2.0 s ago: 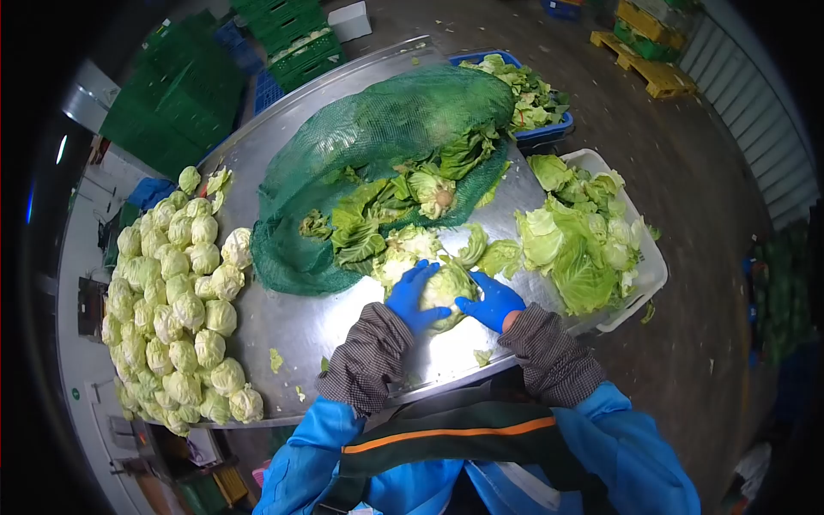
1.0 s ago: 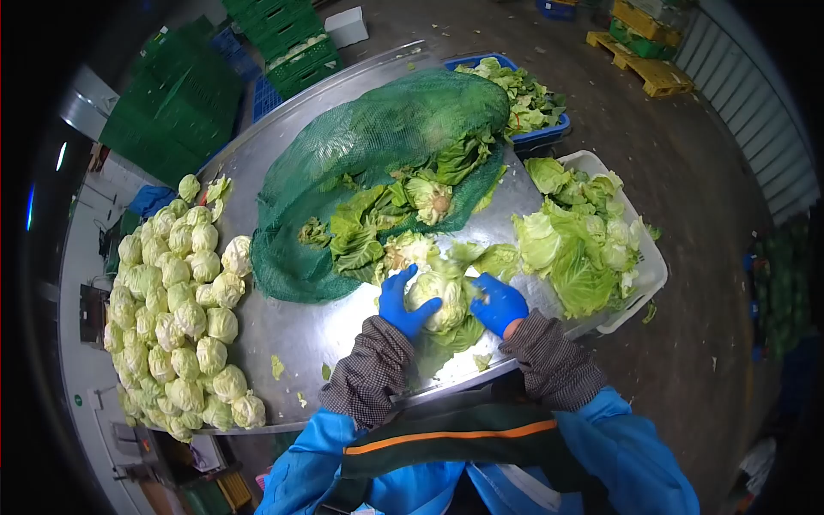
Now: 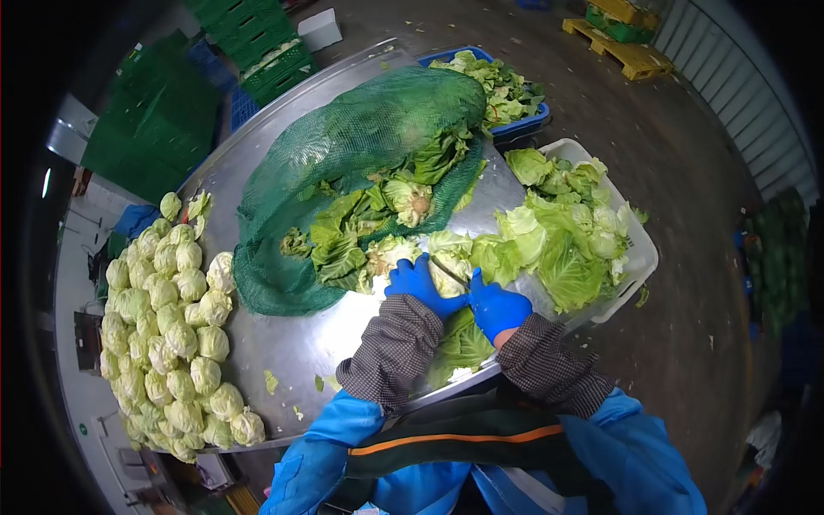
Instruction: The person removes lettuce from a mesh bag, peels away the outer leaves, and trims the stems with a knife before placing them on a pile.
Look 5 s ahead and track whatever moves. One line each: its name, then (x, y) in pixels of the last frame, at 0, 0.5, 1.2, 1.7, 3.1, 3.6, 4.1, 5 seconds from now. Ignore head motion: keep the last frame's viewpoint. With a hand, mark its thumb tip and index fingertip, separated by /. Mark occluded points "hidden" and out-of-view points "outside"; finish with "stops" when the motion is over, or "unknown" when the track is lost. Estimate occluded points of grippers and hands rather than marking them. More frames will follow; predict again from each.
pale green lettuce head: (444, 274) (447, 287) (427, 294) (429, 305) (430, 306) (398, 302) (388, 275) (443, 291)
knife: (452, 277) (445, 241) (453, 258) (473, 253) hidden (473, 257) (431, 241) (457, 281)
left hand: (467, 303)/(420, 257) (470, 315)/(431, 260) (451, 324)/(406, 268) (418, 322)/(413, 270) (449, 336)/(406, 284) (382, 310)/(383, 290) (317, 303)/(354, 274) (467, 312)/(421, 268)
right hand: (479, 302)/(481, 272) (459, 270)/(467, 245) (448, 298)/(457, 274) (471, 284)/(476, 260) (447, 272)/(452, 259) (470, 270)/(477, 259) (439, 277)/(425, 265) (480, 305)/(484, 295)

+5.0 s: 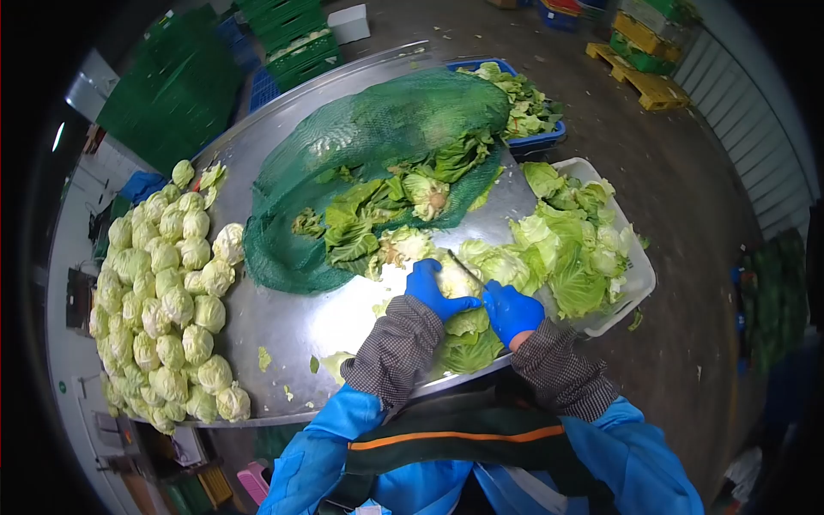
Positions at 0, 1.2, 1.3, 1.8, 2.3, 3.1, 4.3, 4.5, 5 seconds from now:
pale green lettuce head: (453, 282) (478, 276) (480, 274) (467, 290) (450, 282) (405, 285) (192, 380) (195, 394) (201, 401)
knife: (469, 273) hidden hidden hidden (474, 243) hidden (382, 293) (370, 299) (368, 310)
bunch of loose lettuce leaves: (472, 337) (472, 337) (472, 337) (472, 337) (472, 337) (472, 337) (472, 337) (472, 337) (417, 326)
left hand: (475, 304)/(434, 258) (497, 301)/(455, 253) (499, 305)/(460, 251) (487, 318)/(451, 260) (477, 312)/(433, 252) (356, 277)/(411, 271) (196, 372)/(178, 380) (191, 394)/(190, 412) (211, 419)/(207, 427)
right hand: (488, 298)/(493, 290) (500, 272)/(511, 261) (491, 272)/(503, 254) (488, 271)/(491, 256) (473, 280)/(481, 267) (475, 289)/(489, 248) (388, 319)/(391, 323) (379, 324)/(383, 326) (377, 334)/(372, 314)

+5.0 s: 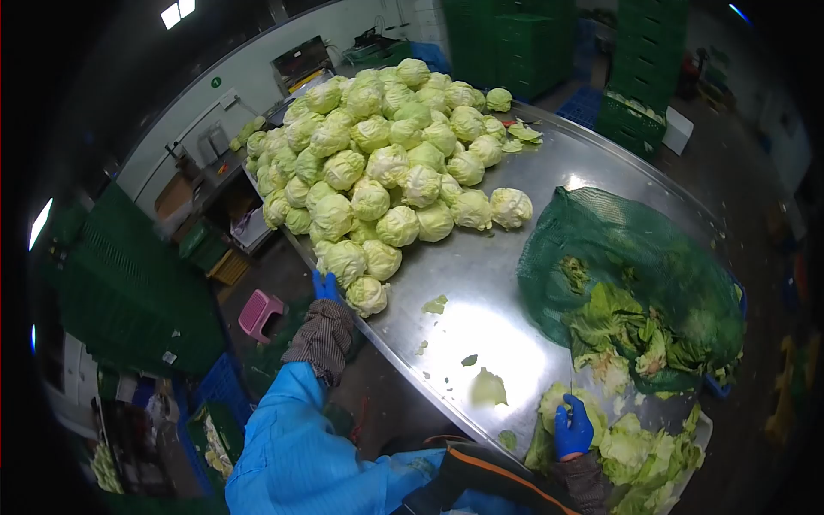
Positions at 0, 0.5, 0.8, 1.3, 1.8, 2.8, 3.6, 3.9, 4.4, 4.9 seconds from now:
knife: (570, 393) hidden hidden hidden hidden hidden hidden hidden (658, 429) (628, 442)
leafy green lettuce head: hidden hidden (685, 349) (690, 340) (674, 384) (624, 422) (637, 446) (672, 442) (632, 421) (604, 425)
bunch of loose lettuce leaves: (560, 425) (621, 453) (675, 460) (656, 474) stops
large green lettuce leaf: hidden hidden hidden hidden hidden hidden hidden (672, 391) (644, 401) (644, 401)
left hand: (329, 276)/(314, 272) (607, 332)/(614, 319) (640, 336)/(640, 325) (689, 323)/(688, 312) (684, 402)/(698, 356) (631, 440)/(645, 388) (635, 446)/(654, 426) (634, 472)/(673, 426) (627, 445)/(647, 399) (608, 439)/(616, 387)
right hand: (556, 412)/(568, 397) (618, 438)/(648, 420) (690, 433)/(706, 426) (707, 345)/(716, 348) (686, 404)/(682, 391) (639, 446)/(642, 434) (642, 476)/(668, 451) (652, 472)/(661, 465) (647, 440)/(643, 433) (625, 443)/(631, 432)

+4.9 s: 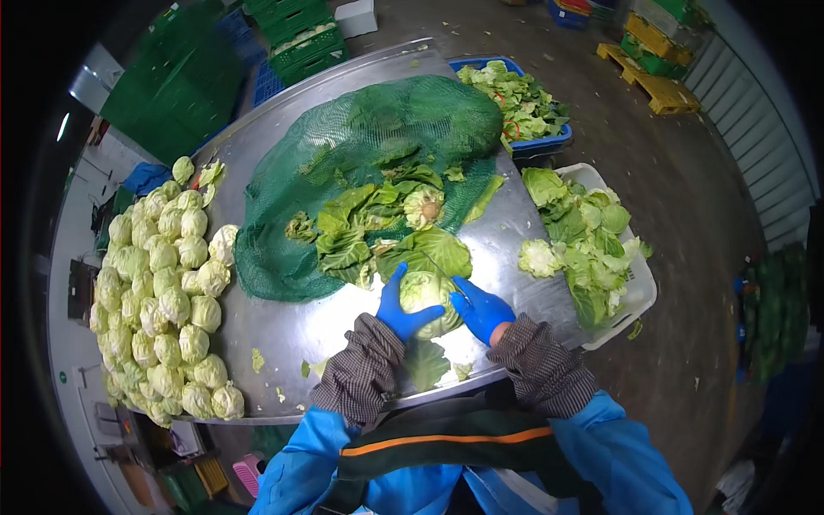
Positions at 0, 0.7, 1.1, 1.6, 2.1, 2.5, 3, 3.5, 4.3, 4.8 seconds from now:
knife: (461, 295) hidden hidden (417, 262) (475, 235) (472, 257) (468, 289) stops
leafy green lettuce head: (429, 303) (426, 307) (416, 318) (424, 315) (451, 337) (429, 299) (453, 301) (442, 305) (462, 296) (463, 297)
left hand: (438, 313)/(400, 269) (435, 327)/(404, 259) (420, 349)/(398, 280) (427, 350)/(399, 277) (450, 370)/(443, 327) (425, 322)/(401, 316) (463, 320)/(427, 269) (449, 325)/(412, 282) (476, 316)/(437, 269) (473, 326)/(445, 271)
right hand: (452, 301)/(458, 281) (439, 284)/(447, 252) (425, 319)/(418, 277) (432, 293)/(432, 269) (469, 257)/(478, 245) (448, 312)/(470, 281) (488, 320)/(493, 310) (482, 290)/(492, 286) (497, 325)/(502, 320) (486, 291)/(499, 280)

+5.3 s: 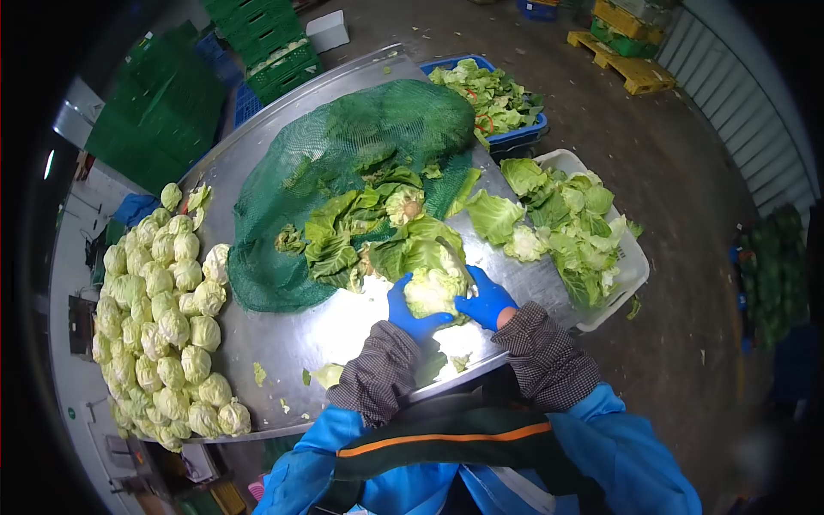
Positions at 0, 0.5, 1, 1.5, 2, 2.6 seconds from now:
knife: (459, 275) (458, 270) (449, 269) (438, 268) hidden hidden
leafy green lettuce head: (434, 291) (428, 291) (438, 286) (432, 267) (442, 263) (427, 276)
left hand: (448, 319)/(409, 276) (430, 308)/(402, 271) (443, 298)/(402, 248) (449, 288)/(408, 246) (461, 289)/(415, 239) (447, 310)/(403, 258)
right hand: (454, 301)/(471, 269) (452, 302)/(468, 292) (449, 277)/(459, 253) (465, 287)/(471, 283) (462, 260)/(469, 248) (436, 279)/(455, 243)

